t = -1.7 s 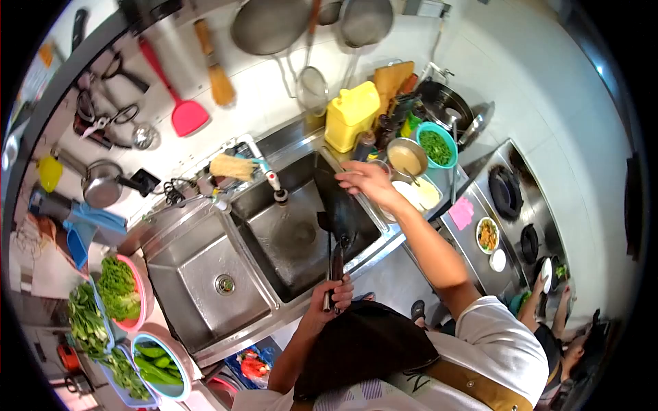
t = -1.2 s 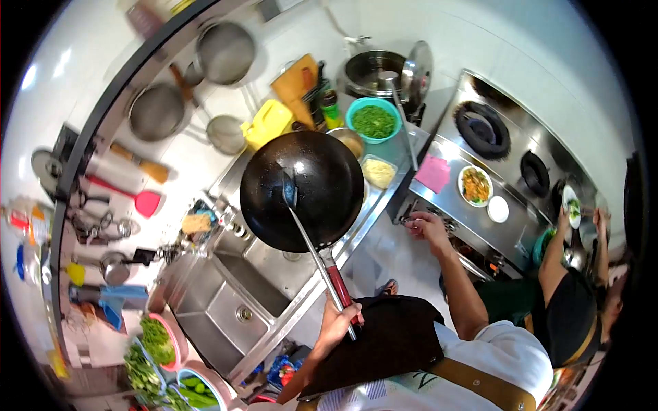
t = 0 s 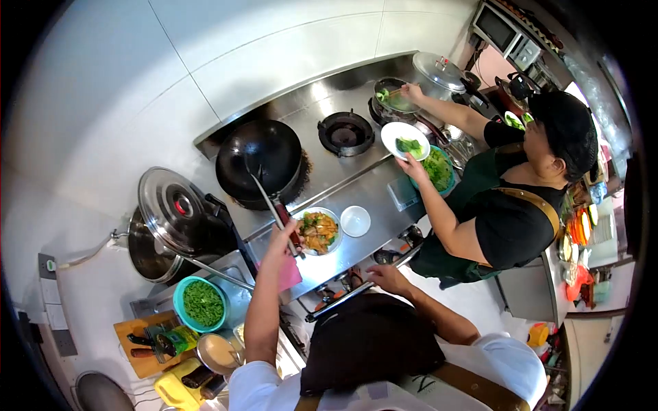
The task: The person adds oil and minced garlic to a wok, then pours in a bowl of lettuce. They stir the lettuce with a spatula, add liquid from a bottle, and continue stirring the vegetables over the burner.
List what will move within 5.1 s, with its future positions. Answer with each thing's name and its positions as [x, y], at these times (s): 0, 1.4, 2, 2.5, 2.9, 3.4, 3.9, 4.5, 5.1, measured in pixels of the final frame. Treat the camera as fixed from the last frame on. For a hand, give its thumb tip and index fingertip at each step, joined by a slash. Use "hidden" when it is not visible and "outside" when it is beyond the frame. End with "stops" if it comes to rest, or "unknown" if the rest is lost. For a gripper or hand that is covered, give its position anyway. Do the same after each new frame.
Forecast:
long metal spatula: [270, 204] [267, 193] [264, 189] [303, 160] [263, 155] [196, 248] [283, 380] [285, 201] [302, 184]
left hand: [294, 218]/[295, 225] [340, 296]/[341, 296] [341, 296]/[341, 296] [341, 296]/[342, 295] [343, 301]/[338, 294] [321, 343]/[323, 345] [331, 383]/[336, 371] [326, 347]/[324, 343] [314, 332]/[308, 328]
right hand: [370, 277]/[368, 271] [350, 233]/[345, 227] [262, 224]/[264, 226] [318, 147]/[325, 149] [288, 170]/[287, 167] [264, 274]/[261, 265] [310, 370]/[300, 369] [314, 237]/[314, 240] [330, 215]/[331, 202]

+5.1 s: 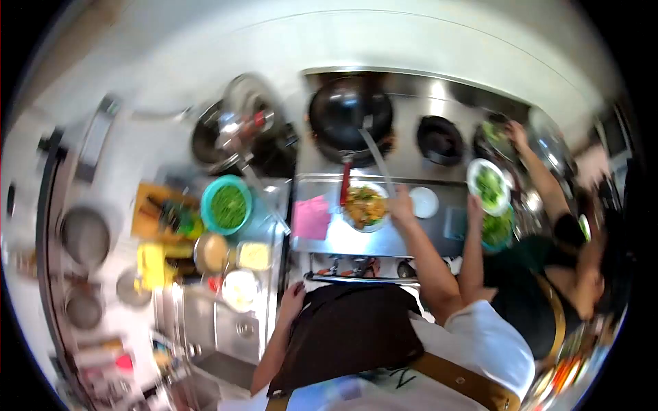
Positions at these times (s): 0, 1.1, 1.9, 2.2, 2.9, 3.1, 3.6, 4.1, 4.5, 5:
long metal spatula: [378, 160] [366, 126] [245, 238] [242, 260] [341, 168] [375, 141] [372, 155] [268, 219] [242, 248] [249, 246]
small metal oil ladle: hidden [204, 268] [197, 275] [194, 272] [281, 146] [324, 121] [322, 120] [207, 232] [207, 275] [202, 272]
left hand: [303, 289]/[301, 283] [197, 271]/[199, 268] [184, 299]/[186, 292] [179, 295]/[183, 288] [256, 154]/[265, 152] [320, 128]/[321, 124] [296, 124]/[303, 122] [194, 264]/[197, 257] [202, 302]/[203, 295] [195, 298]/[196, 292]
right hand: [385, 200]/[393, 190] [381, 175]/[382, 179] [268, 262]/[266, 255] [266, 279]/[261, 271] [369, 214]/[367, 208] [403, 194]/[399, 177] [388, 190]/[383, 181] [304, 249]/[296, 238] [275, 266]/[262, 256] [274, 269]/[264, 255]

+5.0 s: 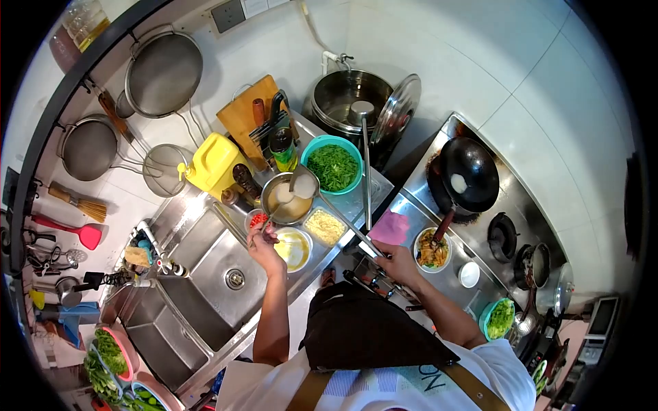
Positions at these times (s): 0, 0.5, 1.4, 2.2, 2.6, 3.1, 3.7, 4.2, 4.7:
long metal spatula: [342, 219] [361, 219] [479, 194] [470, 206] [473, 218] stops
small metal oil ladle: [276, 209] [286, 217] stops
clear tub of minced garlic: [325, 227] [325, 227] [325, 227] [347, 243] [393, 240] [405, 237] [444, 212] [445, 199] [425, 210]
left hand: [256, 232]/[261, 226] [275, 231]/[277, 227] [331, 252]/[334, 255] [342, 260]/[338, 259] [386, 263]/[383, 262] [394, 252]/[391, 252] [434, 222]/[431, 223] [439, 210]/[437, 210] [419, 224]/[417, 223]
right hand: [376, 258]/[372, 240] [400, 262]/[391, 254] [484, 224]/[486, 219] [469, 240]/[470, 227] [392, 238]/[392, 238] [436, 233]/[437, 230] [475, 224]/[471, 224] [496, 185]/[496, 183] [445, 223]/[444, 218]

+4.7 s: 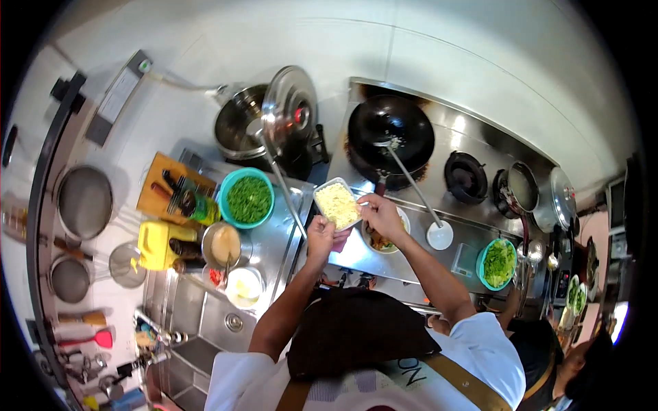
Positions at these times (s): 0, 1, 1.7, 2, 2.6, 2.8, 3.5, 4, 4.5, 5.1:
long metal spatula: [409, 178] [405, 176] [405, 185] [396, 180] [396, 180] [396, 180] [396, 180] [392, 176] [423, 181] [441, 164]
clear tub of minced garlic: [337, 204] [267, 254] stops
teal plastic colander bowl: [498, 264] [498, 264] [498, 264] [498, 264] [497, 267] [485, 252] [362, 184] [352, 122] [389, 103] [374, 86]
pile of lettuce leaves: [500, 263] [500, 263] [500, 263] [500, 263] [493, 263] [476, 245] [351, 175] [352, 118] [395, 136] [389, 135]
left hand: [334, 223]/[331, 223] [277, 275]/[280, 275] [340, 281]/[340, 283] [377, 289]/[377, 291] [458, 287]/[455, 274] [457, 271]/[446, 246] [346, 214]/[352, 209] [347, 132]/[316, 120] [372, 127]/[373, 92] [358, 111]/[343, 82]
right hand: [361, 210]/[361, 204] [421, 202]/[421, 197] [416, 216]/[412, 221] [487, 286]/[482, 286] [488, 291]/[479, 291] [477, 280]/[467, 281] [424, 212]/[423, 217] [390, 204]/[397, 201] [428, 220]/[428, 218] [452, 212]/[453, 203]

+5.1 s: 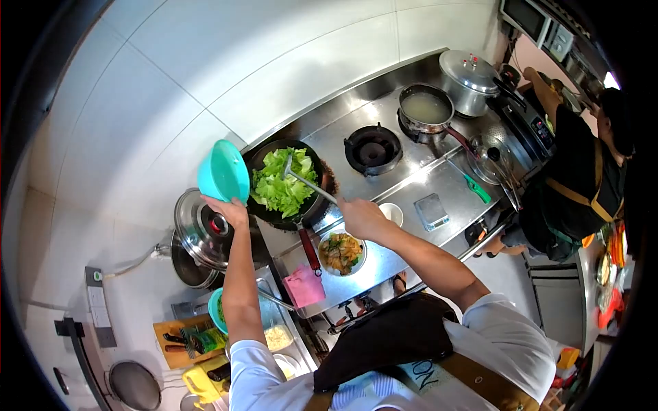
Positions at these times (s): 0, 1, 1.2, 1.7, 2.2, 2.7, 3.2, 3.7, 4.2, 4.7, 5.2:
long metal spatula: [313, 186] [319, 189] [323, 191] [320, 188] [316, 188] [305, 195] [290, 141] [283, 196] [302, 197] [253, 162] [304, 194]
teal plastic colander bowl: [224, 175] [354, 265] [380, 269] [321, 302] [330, 275] [341, 264] stops
left hand: [233, 200]/[202, 195] [346, 297]/[338, 284] [370, 292]/[366, 282] [321, 325]/[321, 319] [325, 299]/[325, 294] [341, 288]/[335, 279] [316, 307]/[311, 300] [305, 246]/[307, 244] [318, 247]/[317, 250] stops
right hand: [349, 218]/[346, 207] [347, 196]/[346, 194] [352, 196]/[348, 192] [351, 193]/[349, 187] [347, 187]/[348, 185] [332, 196]/[334, 193] [305, 133]/[310, 136] [317, 197]/[309, 193] [331, 201]/[329, 198] [261, 155]/[261, 150] [332, 194]/[330, 191]

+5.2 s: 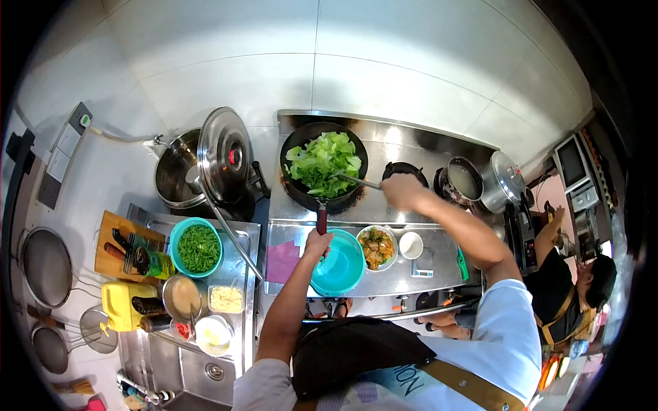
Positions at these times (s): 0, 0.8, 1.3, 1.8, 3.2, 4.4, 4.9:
long metal spatula: [362, 182] [388, 144] [358, 188] [376, 175] [344, 177] [341, 178] [364, 159]
long-handled steel water ladle: [222, 225] [222, 225] [222, 225] [222, 225] [220, 216] [165, 189] [267, 184]
left hand: [332, 234]/[327, 235] [333, 235]/[326, 235] [332, 237]/[326, 236] [333, 238]/[327, 236] [253, 259]/[236, 250] [165, 262]/[176, 244] [261, 245]/[276, 235]
right hand: [393, 197]/[389, 193] [406, 133]/[411, 135] [375, 198]/[379, 200] [393, 187]/[396, 187] [377, 210]/[376, 202] [352, 214]/[354, 206] [371, 194]/[372, 186]

